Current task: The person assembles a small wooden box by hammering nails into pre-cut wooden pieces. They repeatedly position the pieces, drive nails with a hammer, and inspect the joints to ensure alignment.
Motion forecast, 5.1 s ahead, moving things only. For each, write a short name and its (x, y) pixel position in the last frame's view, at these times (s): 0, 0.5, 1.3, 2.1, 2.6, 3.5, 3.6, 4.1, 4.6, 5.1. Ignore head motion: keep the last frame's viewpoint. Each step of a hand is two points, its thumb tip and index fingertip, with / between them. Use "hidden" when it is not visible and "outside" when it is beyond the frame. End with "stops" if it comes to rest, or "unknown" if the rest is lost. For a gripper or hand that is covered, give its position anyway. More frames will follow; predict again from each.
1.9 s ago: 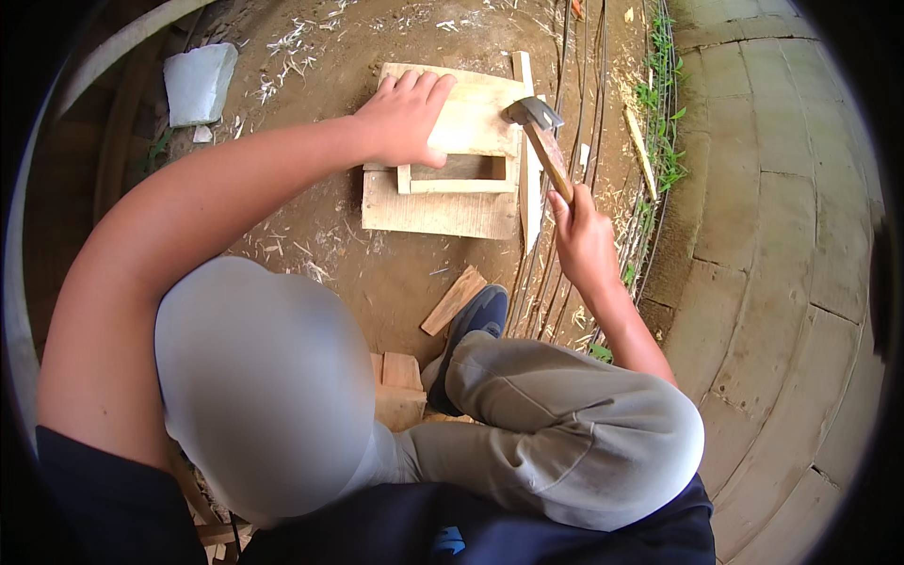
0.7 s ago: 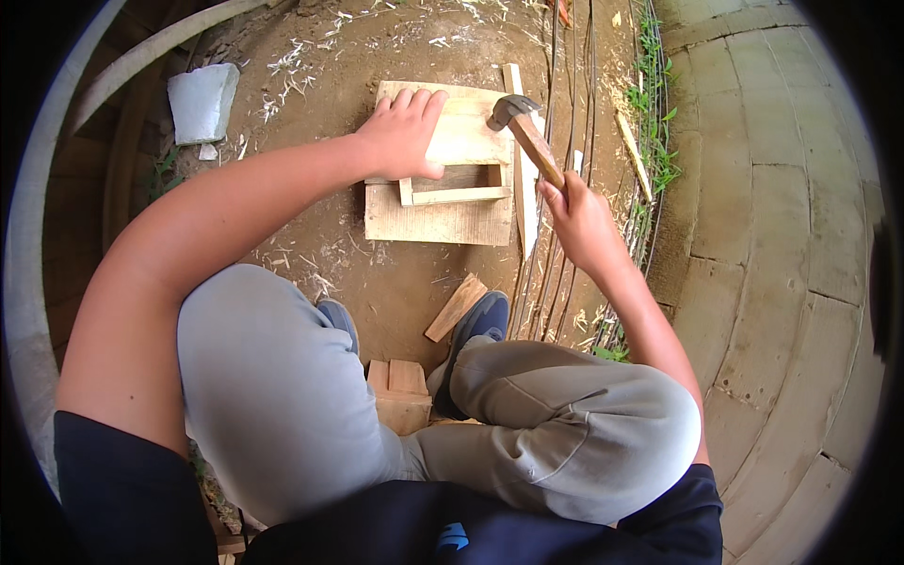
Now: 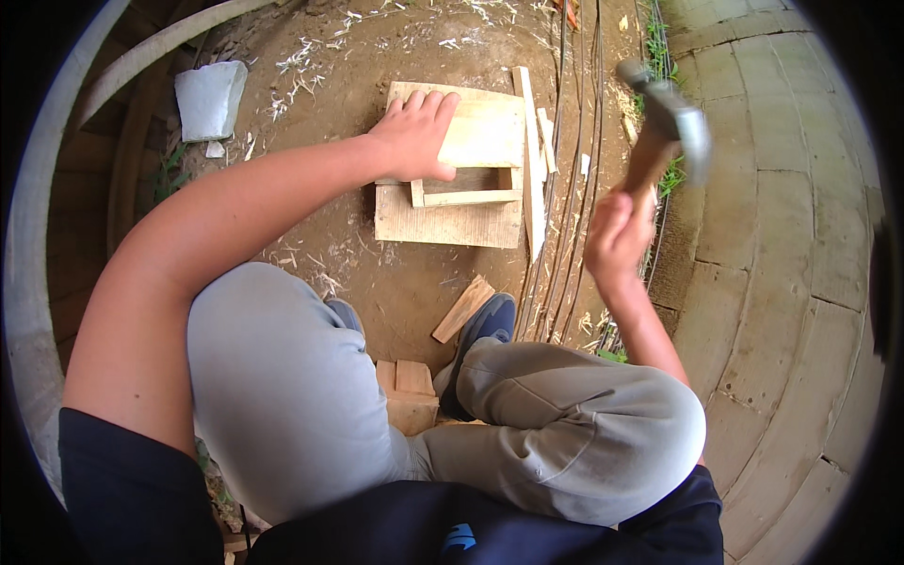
small wooden box: (463, 151) (466, 152) (458, 153) (466, 150) (458, 150) (449, 152) (452, 153) (441, 153) stops
claw hammer with wooden handle: (650, 153) (561, 146) (540, 144) (597, 152) (561, 139) (545, 159) (546, 164) (523, 175) (519, 174) (529, 171)
left hand: (440, 169)/(445, 96) (440, 170)/(445, 96) (437, 173)/(442, 99) (438, 169)/(445, 96) (439, 171)/(443, 96) (422, 165)/(422, 92) (421, 165)/(421, 92) (407, 163)/(411, 95) (404, 164)/(415, 95) (400, 161)/(418, 93)
right hand: (595, 185)/(595, 188) (569, 183)/(577, 201) (562, 189)/(572, 203) (573, 177)/(580, 186) (551, 182)/(565, 195) (476, 196)/(513, 179) (474, 196)/(512, 182) (460, 199)/(500, 193) stops

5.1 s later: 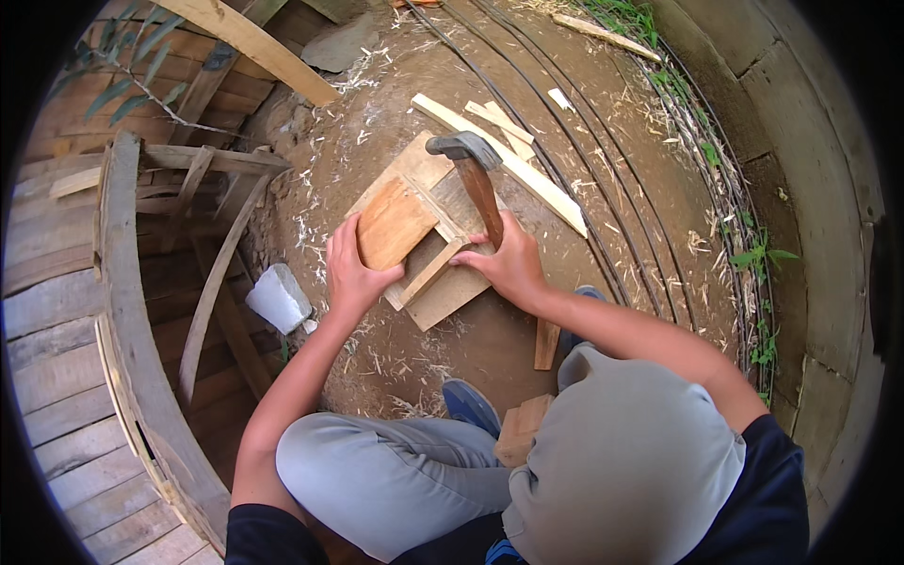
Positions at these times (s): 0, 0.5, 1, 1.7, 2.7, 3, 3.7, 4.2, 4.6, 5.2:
small wooden box: (408, 239) (409, 239) (411, 236) (293, 186) (154, 215) (146, 208) (209, 206) (213, 178) (253, 161) (276, 163)
claw hammer with wooden handle: (477, 186) (479, 183) (491, 181) (503, 173) (437, 212) (467, 215) stops
left hand: (396, 264)/(357, 213) (411, 271)/(355, 202) (415, 279)/(361, 191) (224, 236)/(281, 173) (118, 330)/(155, 194) (123, 358)/(152, 220) (148, 293)/(235, 180) (149, 251)/(234, 172) (222, 210)/(254, 184) (243, 226)/(270, 194)
right hand: (452, 258)/(485, 222) (452, 260)/(484, 218) (454, 257)/(488, 221) (472, 238)/(500, 224) (482, 225)/(478, 215) (372, 138)/(393, 106) (244, 236)/(259, 195) (239, 193)/(266, 167) (288, 151)/(299, 88) (307, 158)/(328, 104)

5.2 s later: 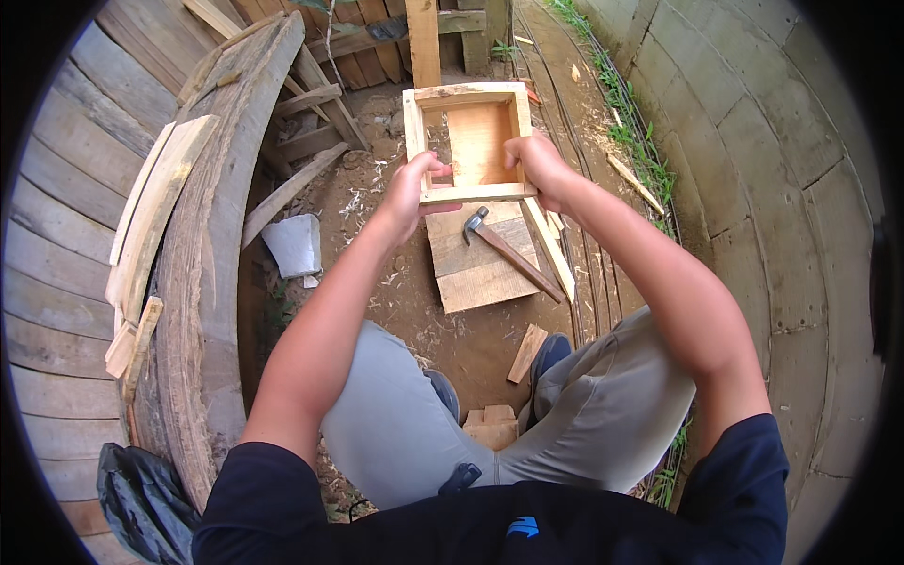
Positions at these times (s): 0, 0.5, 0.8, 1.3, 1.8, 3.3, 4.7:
small wooden box: (469, 144) (441, 147) (439, 145) (473, 154) (472, 164) (470, 150) (476, 182)
left hand: (439, 159)/(436, 156) (407, 155)/(421, 166) (413, 162)/(426, 171) (440, 170)/(428, 149) (430, 194)/(428, 154) (441, 161)/(437, 165) (444, 174)/(442, 191)
right hand: (501, 156)/(505, 137) (495, 197)/(484, 107) (495, 189)/(484, 100) (494, 143)/(498, 122) (508, 179)/(504, 128) (510, 143)/(510, 149) (504, 158)/(507, 181)

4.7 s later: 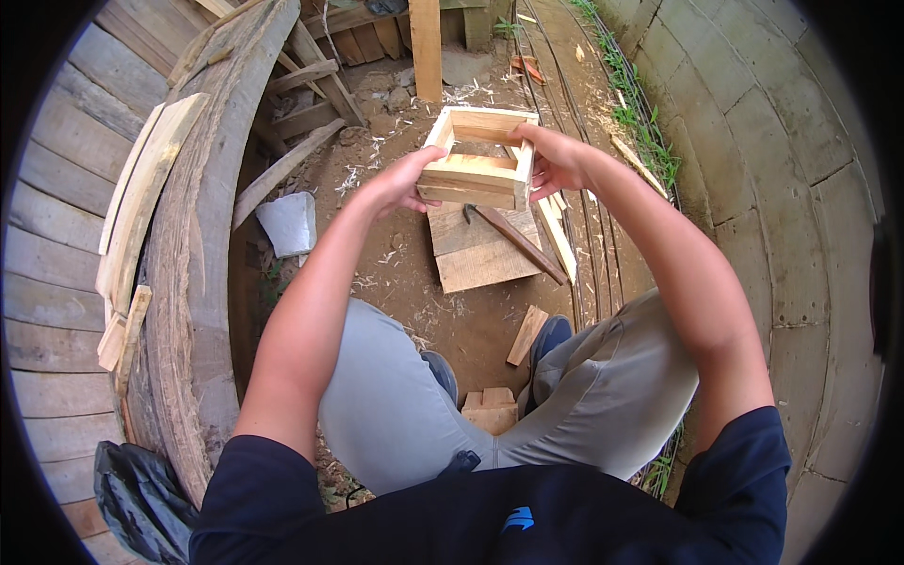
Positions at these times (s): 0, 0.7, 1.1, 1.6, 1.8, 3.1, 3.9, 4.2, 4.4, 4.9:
small wooden box: (479, 158) (490, 161) (488, 155) (482, 146) (492, 158) (449, 237) (467, 236) (480, 224) (503, 225) (496, 184)
claw hammer with wooden handle: (511, 237) (511, 237) (511, 237) (511, 237) (511, 237) (511, 237) (509, 228) (526, 216) (567, 216) (609, 209)
left hand: (447, 149)/(443, 167) (462, 154)/(463, 175) (459, 158)/(457, 172) (449, 131)/(448, 147) (460, 143)/(433, 128) (443, 250)/(456, 197) (457, 268)/(461, 215) (466, 252)/(473, 201) (491, 254)/(496, 201) (484, 216)/(486, 164)
right hand: (509, 135)/(511, 159) (513, 122)/(506, 144) (515, 139)/(513, 143) (501, 121)/(505, 129) (495, 141)/(520, 140) (472, 263)/(445, 216) (523, 266)/(533, 236) (553, 239)/(562, 233) (588, 242)/(602, 240) (623, 236)/(630, 246)

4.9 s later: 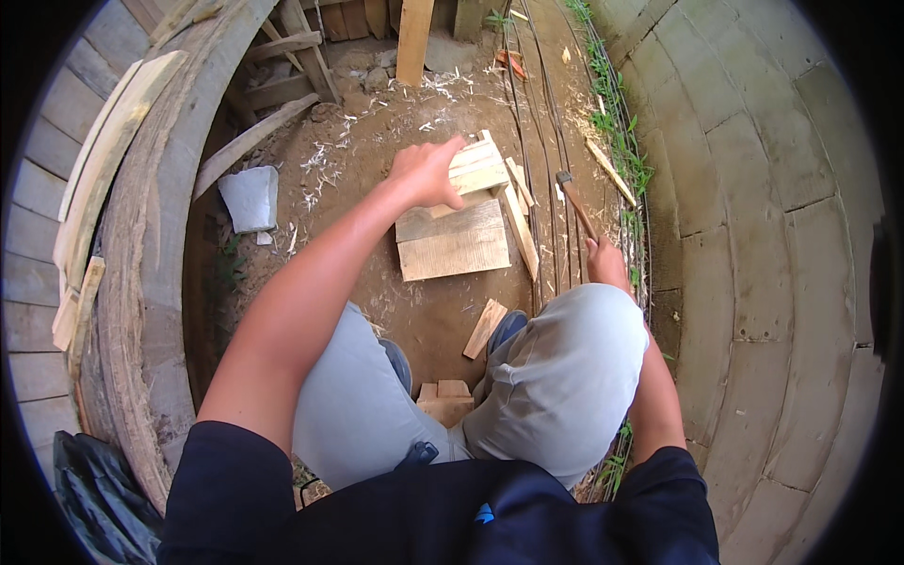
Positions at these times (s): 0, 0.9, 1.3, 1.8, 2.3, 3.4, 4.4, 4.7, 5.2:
small wooden box: (468, 172) (466, 199) (467, 200) (467, 200) (439, 144) (454, 101) (433, 77) (424, 84) (477, 111)
claw hammer with wooden handle: (579, 209) (567, 194) (565, 203) (536, 202) (499, 206) (485, 217) stops
left hand: (452, 204)/(460, 152) (457, 227)/(461, 178) (458, 227)/(460, 179) (456, 229)/(458, 180) (417, 132)/(408, 112) (402, 79)/(422, 87) (394, 108)/(388, 71) (380, 94)/(408, 89) (429, 132)/(384, 64)
right hand: (590, 237)/(595, 248) (585, 238)/(588, 238) (576, 245)/(582, 251) (565, 243)/(577, 256) (523, 244)/(527, 226) (499, 65)/(502, 76) (475, 68)/(506, 19) (454, 96)/(493, 27) (491, 124)/(493, 62)

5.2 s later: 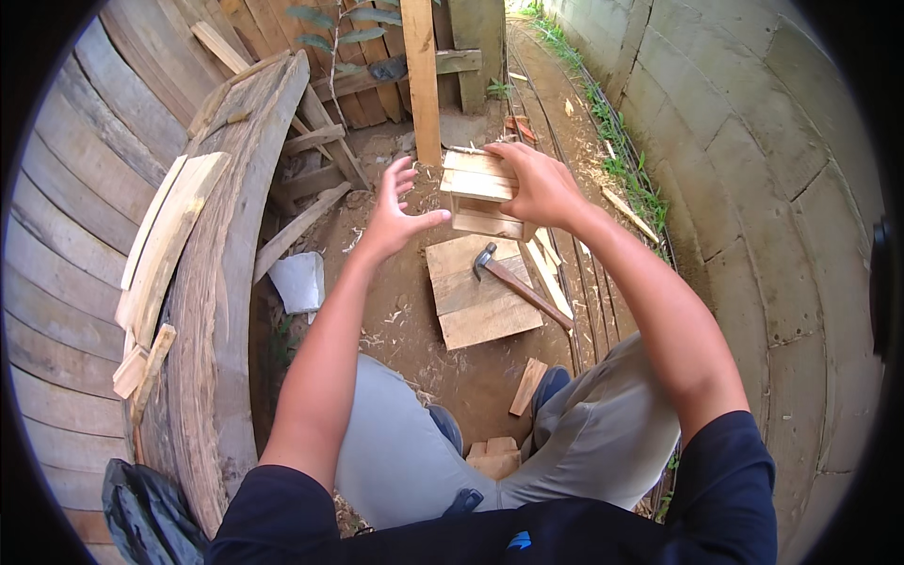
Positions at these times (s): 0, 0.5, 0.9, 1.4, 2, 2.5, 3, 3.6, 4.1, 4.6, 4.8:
small wooden box: (489, 191) (471, 211) (470, 200) (472, 204) (464, 190) (463, 133) (443, 140) (439, 147) (482, 198) (474, 197) (469, 190)
left hand: (451, 216)/(404, 158) (460, 239)/(443, 183) (461, 232)/(442, 173) (480, 232)/(451, 175) (453, 243)/(444, 166) (403, 156)/(411, 168) (417, 164)/(450, 157) (409, 167)/(433, 161) (451, 188)/(469, 214) (442, 187)/(459, 215) (437, 181)/(454, 206)
right hand: (502, 200)/(494, 143) (503, 221)/(473, 172) (504, 217)/(478, 162) (513, 225)/(492, 169) (507, 202)/(479, 163) (503, 159)/(487, 141) (484, 176)/(449, 167) (485, 167)/(479, 106) (489, 182)/(497, 191) (476, 197)/(497, 176) (476, 193)/(503, 169)

